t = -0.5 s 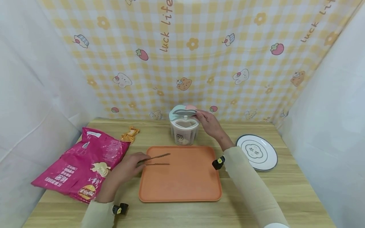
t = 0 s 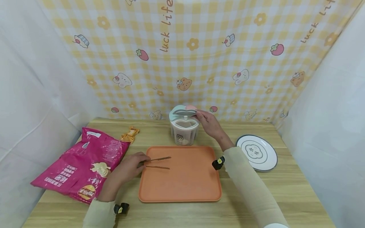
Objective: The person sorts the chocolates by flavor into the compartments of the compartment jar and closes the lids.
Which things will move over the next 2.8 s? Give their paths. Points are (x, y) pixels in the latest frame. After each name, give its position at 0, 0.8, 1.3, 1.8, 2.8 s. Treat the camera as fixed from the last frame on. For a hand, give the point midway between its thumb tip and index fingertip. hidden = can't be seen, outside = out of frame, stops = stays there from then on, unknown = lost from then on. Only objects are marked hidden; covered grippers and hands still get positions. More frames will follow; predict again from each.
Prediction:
gray flip lid of the compartment jar: (185, 113) (185, 113) (185, 113) (185, 114) (186, 123)
left hand: (145, 165) (158, 132) (174, 107) (176, 113) (178, 122)

